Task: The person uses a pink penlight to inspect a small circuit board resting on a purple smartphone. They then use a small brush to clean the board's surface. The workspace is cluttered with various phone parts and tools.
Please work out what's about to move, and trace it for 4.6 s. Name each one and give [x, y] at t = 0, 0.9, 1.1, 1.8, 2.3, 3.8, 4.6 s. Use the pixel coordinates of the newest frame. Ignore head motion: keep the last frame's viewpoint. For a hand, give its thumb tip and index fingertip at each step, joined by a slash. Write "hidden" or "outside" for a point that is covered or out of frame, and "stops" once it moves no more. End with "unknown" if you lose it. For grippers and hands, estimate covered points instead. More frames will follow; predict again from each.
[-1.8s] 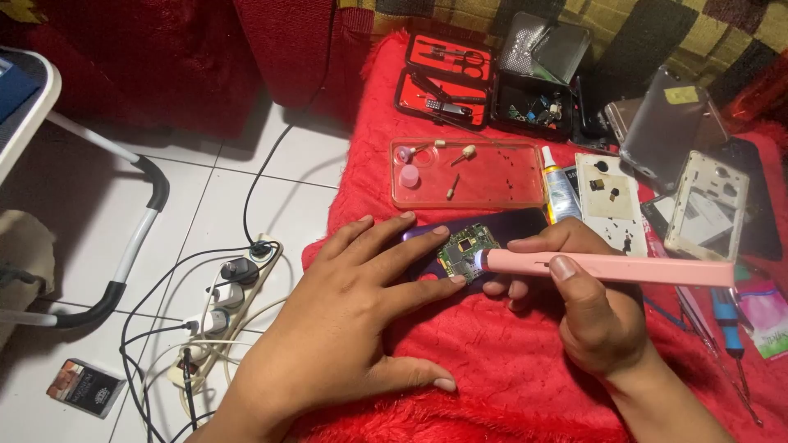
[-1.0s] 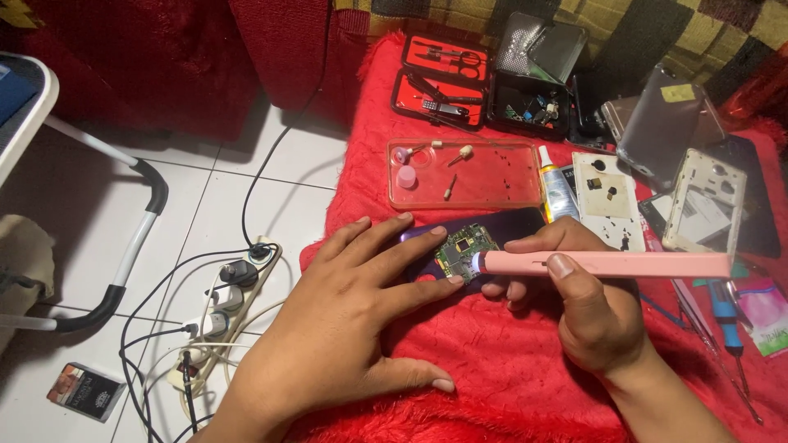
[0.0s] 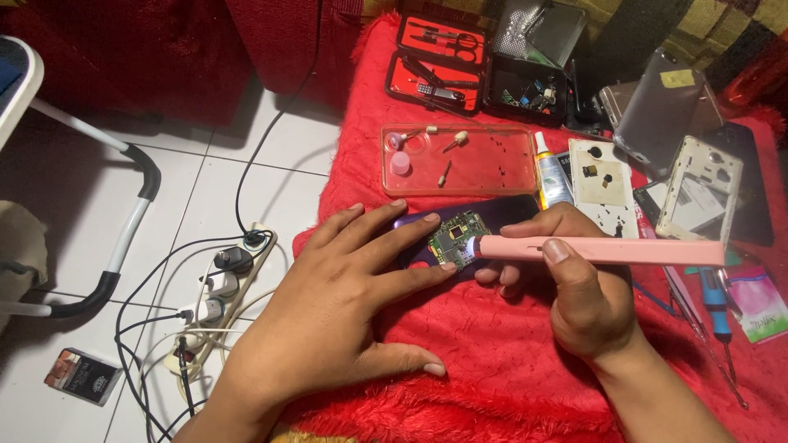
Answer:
left hand: [444, 375]/[453, 271] [443, 374]/[453, 270] [442, 373]/[454, 272] [475, 355]/[450, 267] [479, 349]/[452, 268] [486, 348]/[458, 264] [486, 345]/[459, 266]

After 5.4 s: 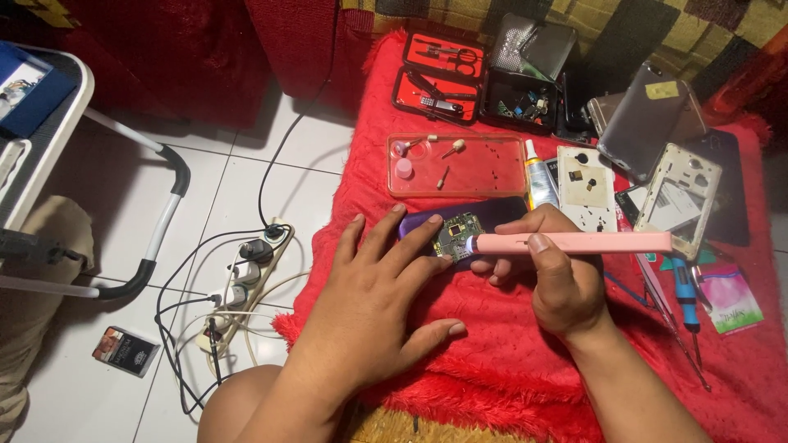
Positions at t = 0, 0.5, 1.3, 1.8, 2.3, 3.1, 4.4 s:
right hand: [532, 238]/[504, 235] [532, 236]/[504, 233] [530, 238]/[503, 234] [525, 241]/[504, 234] [528, 238]/[506, 233] [514, 239]/[508, 236] [508, 237]/[500, 234]

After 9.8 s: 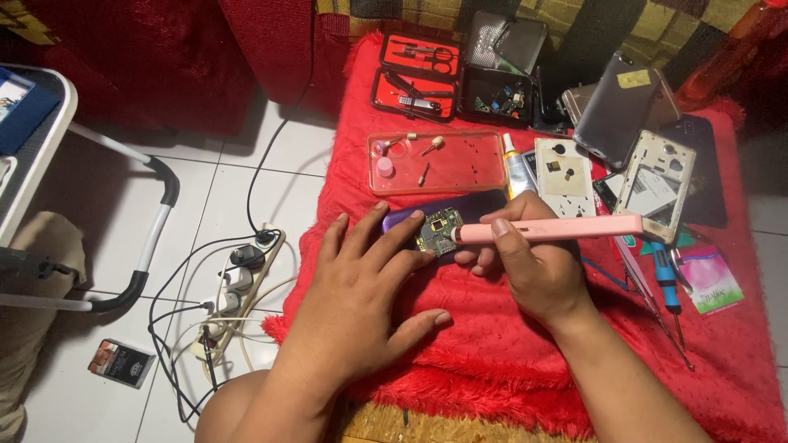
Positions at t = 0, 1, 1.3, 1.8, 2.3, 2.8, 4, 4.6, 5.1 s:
pink penlight: [549, 229] [536, 229] [538, 226] [549, 236] [552, 245] [544, 242] stops
right hand: [498, 222]/[488, 225] [484, 225]/[480, 229] [486, 223]/[481, 227] [476, 238]/[472, 213] [468, 246]/[477, 250] [464, 245]/[468, 246] stops

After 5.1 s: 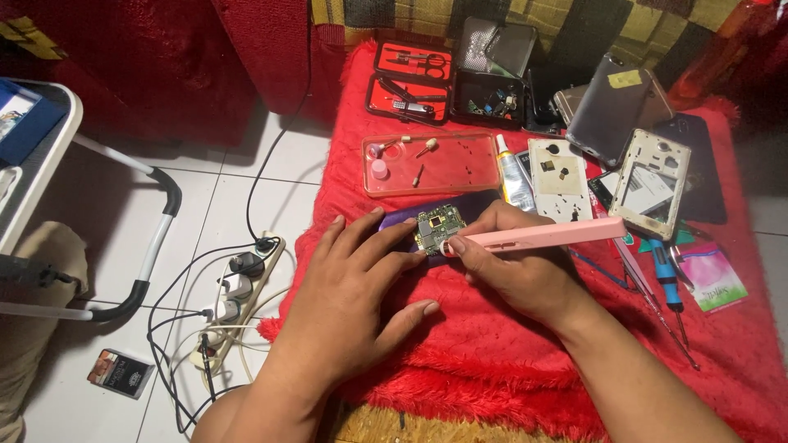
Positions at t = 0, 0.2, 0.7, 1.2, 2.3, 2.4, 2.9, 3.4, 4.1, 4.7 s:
left hand: [437, 309]/[423, 258] [438, 309]/[422, 258] [439, 308]/[423, 256] [438, 309]/[422, 257] [439, 310]/[421, 258] [439, 310]/[421, 258] [441, 313]/[424, 259] [443, 314]/[439, 257] stops
right hand: [455, 244]/[462, 247] [456, 243]/[464, 247] [457, 243]/[464, 247] [458, 240]/[464, 247] [458, 237]/[462, 234] stops

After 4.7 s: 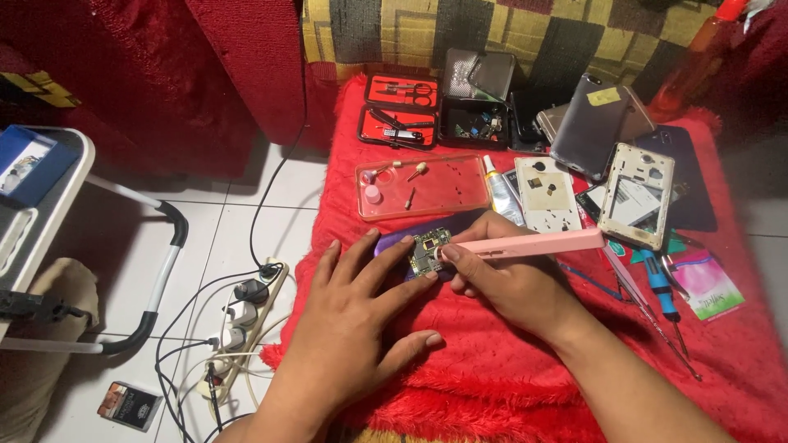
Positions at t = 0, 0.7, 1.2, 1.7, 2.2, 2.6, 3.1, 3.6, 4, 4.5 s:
small green circuit board: [428, 251] [430, 250] [432, 248] [431, 248] [431, 249] [433, 247] [436, 249] [438, 254] [453, 258] [442, 273]
left hand: [442, 338]/[436, 278] [441, 334]/[434, 275] [443, 335]/[436, 273] [443, 336]/[434, 276] [444, 336]/[435, 274] [443, 336]/[436, 273] [451, 338]/[438, 275] [452, 343]/[440, 283] [461, 340]/[447, 277] [454, 363]/[444, 296]
right hand: [448, 251]/[451, 254] [453, 251]/[456, 251] [451, 251]/[455, 252] [449, 250]/[452, 254] [453, 246]/[457, 250] [454, 245]/[456, 250] [458, 238]/[460, 248] [464, 231]/[458, 246] [462, 249]/[465, 249] [459, 248]/[464, 261]

